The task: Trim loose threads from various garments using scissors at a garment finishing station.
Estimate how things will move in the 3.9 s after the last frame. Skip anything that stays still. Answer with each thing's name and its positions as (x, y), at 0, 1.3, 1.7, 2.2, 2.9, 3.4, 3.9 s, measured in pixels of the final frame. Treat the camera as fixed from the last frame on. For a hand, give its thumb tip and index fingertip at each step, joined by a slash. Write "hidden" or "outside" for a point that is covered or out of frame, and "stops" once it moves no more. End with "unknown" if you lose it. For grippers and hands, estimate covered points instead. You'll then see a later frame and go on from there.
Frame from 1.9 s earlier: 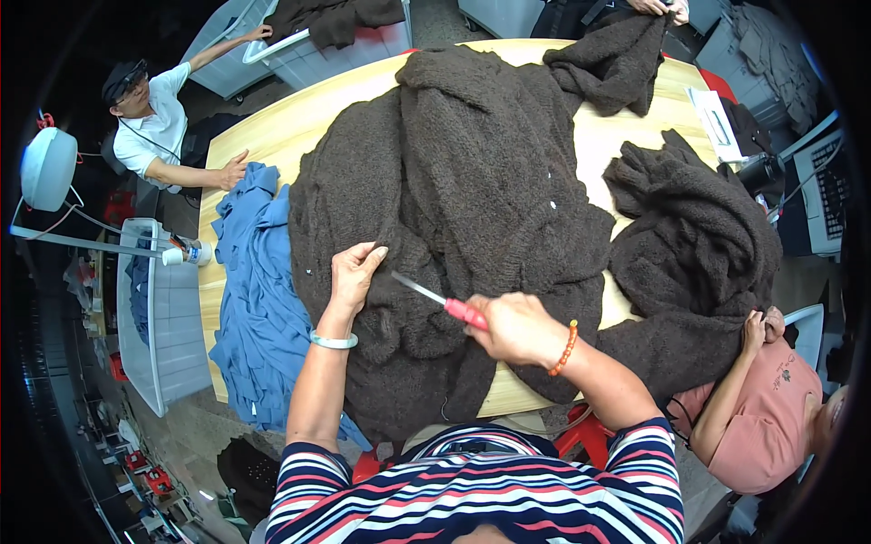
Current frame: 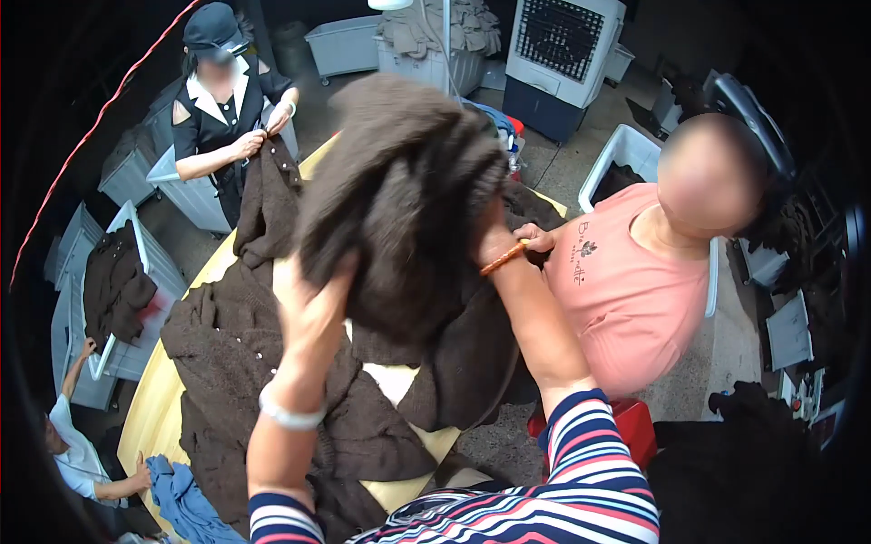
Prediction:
red-handled thread trimmer: hidden outside outside outside (253, 521) (268, 499) outside
blue polo shirt: (184, 503) (184, 503) (184, 503) (184, 503) (184, 503) outside outside
left hand: (354, 264)/(340, 232) outside outside unknown
right hand: (423, 213)/(424, 180) outside outside outside (262, 534)/(264, 526) (276, 511)/(278, 505) outside

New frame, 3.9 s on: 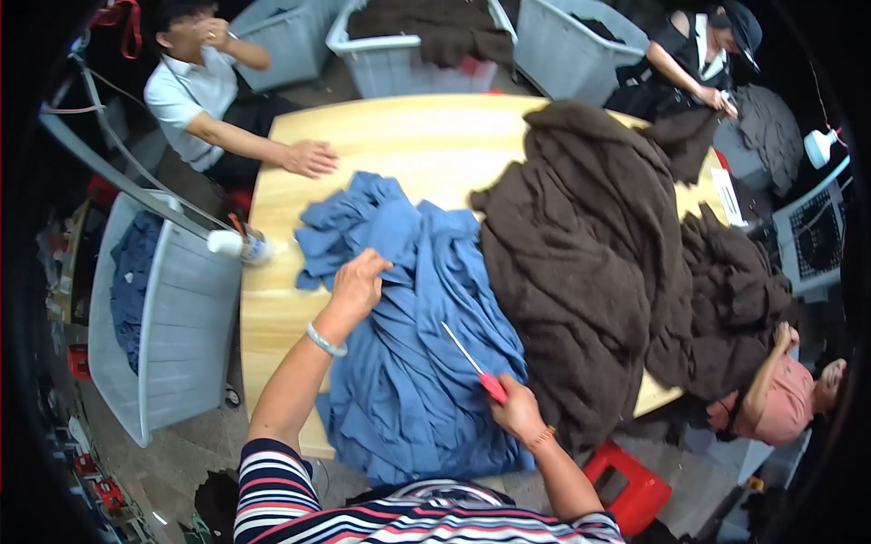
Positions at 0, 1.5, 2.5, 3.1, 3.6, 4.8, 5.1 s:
red-handled thread trimmer: (487, 382) (458, 271) (428, 396) (449, 335) (484, 303) (429, 317) (421, 295)
blue polo shirt: (406, 326) (417, 315) (394, 339) (392, 323) (392, 318) (376, 306) (381, 303)
left hand: (373, 274)/(385, 264) (355, 190)/(358, 198) (392, 380)/(389, 362) (391, 272)/(379, 240) (391, 259)/(374, 230) (366, 244)/(343, 226) (348, 234)/(347, 232)
right hand: (489, 399)/(497, 388) (447, 299)/(455, 300) (445, 412)/(438, 375) (449, 353)/(451, 325) (477, 319)/(490, 304) (430, 334)/(436, 317) (419, 312)/(432, 299)

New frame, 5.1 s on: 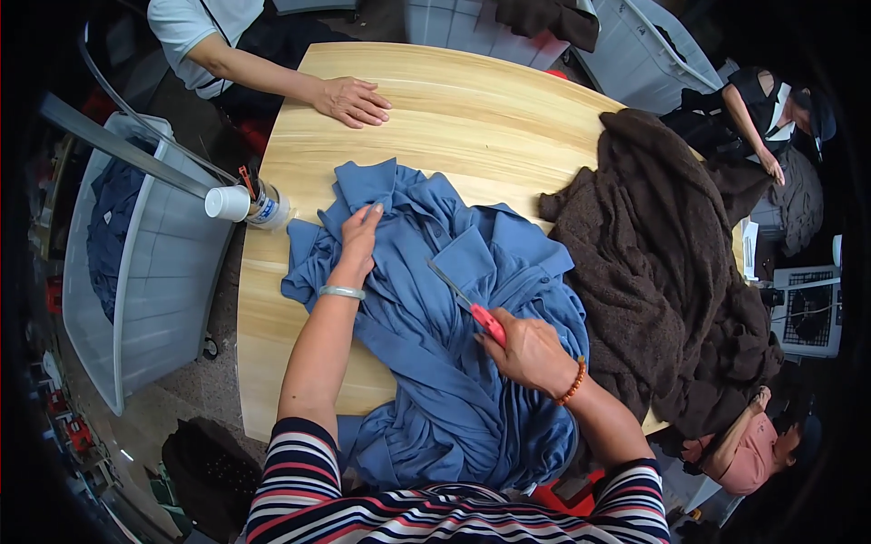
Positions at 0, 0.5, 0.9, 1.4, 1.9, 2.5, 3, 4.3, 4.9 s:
red-handled thread trimmer: (483, 317) (445, 318) (509, 320) (477, 347) (452, 380) (534, 364) (451, 297) (388, 326) (430, 328)
blue polo shirt: (415, 299) (413, 316) (403, 344) (391, 328) (345, 335) (423, 314) (410, 307) (404, 299) (399, 306)
left hand: (385, 208)/(382, 204) (372, 211)/(378, 206) (475, 158)/(481, 155) (325, 280)/(309, 264) (259, 242)/(252, 243) (380, 285)/(365, 263) (373, 200)/(370, 200) (350, 293)/(347, 263) (374, 263)/(367, 245)
right hand: (480, 338)/(493, 323) (443, 330)/(456, 317) (497, 347)/(495, 323) (477, 368)/(482, 345) (462, 402)/(464, 373) (520, 380)/(533, 369) (445, 318)/(470, 312) (395, 341)/(416, 329) (428, 345)/(446, 331)

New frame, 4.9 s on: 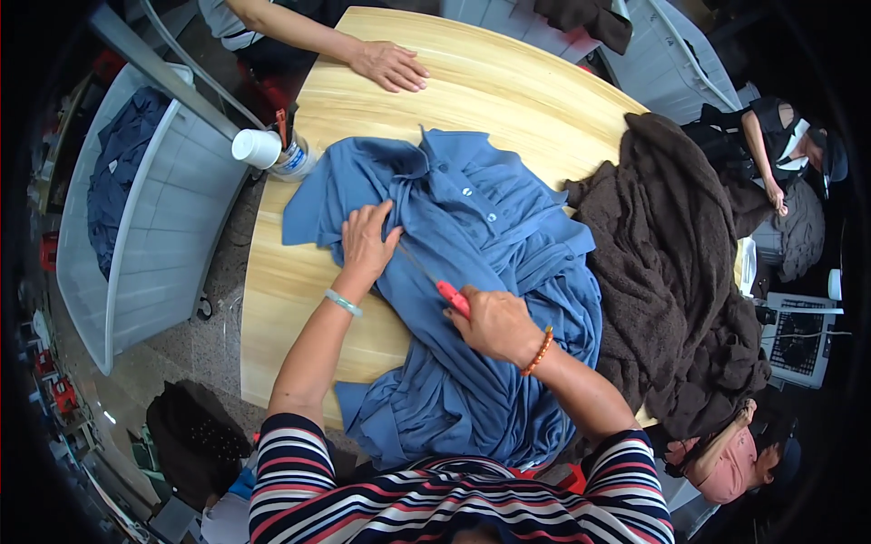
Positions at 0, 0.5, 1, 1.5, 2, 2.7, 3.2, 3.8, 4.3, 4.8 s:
red-handled thread trimmer: (449, 295) (489, 332) (442, 388) (461, 415) (532, 385) (519, 367) (528, 381) (506, 378) (492, 389) (495, 368)
blue polo shirt: (415, 272) (404, 274) (365, 279) (403, 314) (403, 314) (431, 314) (447, 314) (438, 304) (422, 301) (410, 312)
left hand: (392, 227)/(386, 208) (313, 235)/(306, 229) (280, 253)/(278, 249) (464, 211)/(465, 193) (400, 289)/(398, 265) (481, 257)/(477, 250) (466, 250)/(470, 243) (417, 306)/(412, 299) (451, 324)/(456, 296) (403, 274)/(404, 275)
right hand: (446, 312)/(464, 300) (492, 347)/(500, 331) (454, 402)/(452, 368) (476, 431)/(473, 398) (530, 402)/(533, 374) (520, 380)/(523, 364) (528, 395)/(531, 379) (510, 397)/(510, 377) (500, 402)/(502, 385) (499, 385)/(502, 369)

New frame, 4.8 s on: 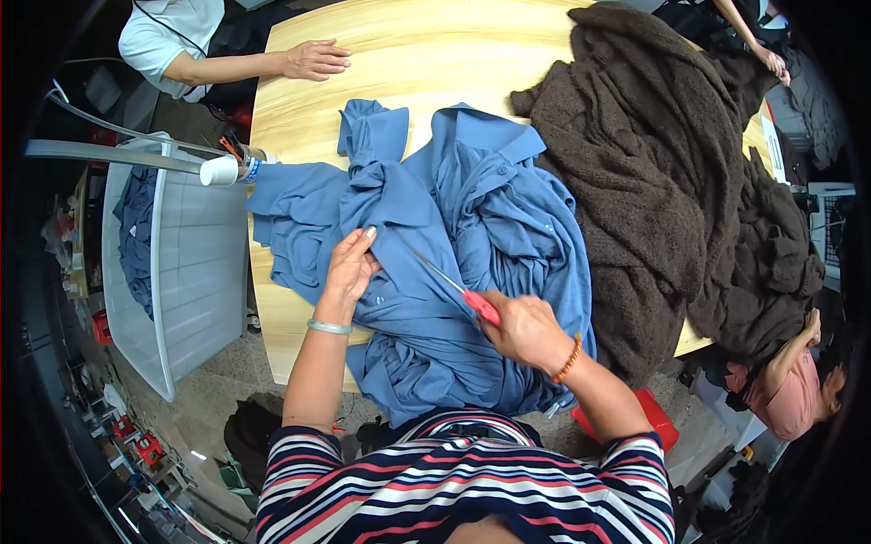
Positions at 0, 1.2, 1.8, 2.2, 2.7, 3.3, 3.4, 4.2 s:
red-handled thread trimmer: (475, 302) (386, 335) (480, 230) (448, 226) (473, 214) (476, 232) (472, 233) (417, 192)
blue polo shirt: (388, 265) (367, 245) (389, 236) (394, 235) (398, 239) (380, 219) stops
left hand: (373, 232)/(376, 233) (313, 255)/(292, 236) (408, 114)/(420, 124) (406, 105)/(420, 111) (411, 94)/(423, 99) (362, 162)/(364, 135) (360, 162)/(362, 136) (398, 201)/(398, 180)
right hand: (482, 319)/(484, 302) (412, 337)/(390, 308) (479, 251)/(485, 224) (454, 241)/(465, 227) (475, 235)/(485, 219) (477, 246)/(481, 218) (472, 248)/(476, 221) (421, 207)/(433, 198)

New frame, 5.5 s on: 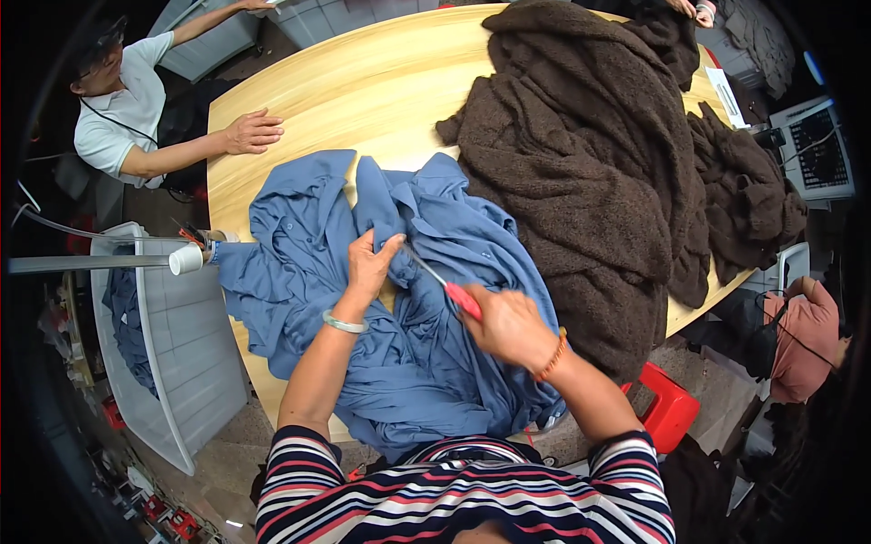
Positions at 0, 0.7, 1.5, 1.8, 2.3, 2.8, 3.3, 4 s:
red-handled thread trimmer: (459, 296) (430, 284) (407, 350) (409, 315) (422, 319) (503, 291) (545, 326) (538, 336)
blue polo shirt: (320, 279) (331, 300) (349, 298) (341, 304) (340, 306) (339, 304) (329, 292) (329, 292)
blue polo shirt: (470, 265) (470, 265) (470, 265) (470, 265) (470, 265) (470, 265) (470, 265) (485, 290)
left hand: (396, 238)/(396, 237) (274, 270)/(275, 276) (343, 245)/(348, 245) (323, 244)/(333, 240) (331, 243)/(337, 240) (259, 285)/(262, 280) (467, 288)/(477, 254) (455, 268)/(464, 248)
right hand: (466, 315)/(470, 297) (428, 308)/(429, 286) (418, 360)/(408, 331) (415, 327)/(421, 308) (427, 333)/(440, 319) (495, 312)/(495, 279) (541, 341)/(547, 316) (539, 351)/(539, 330)

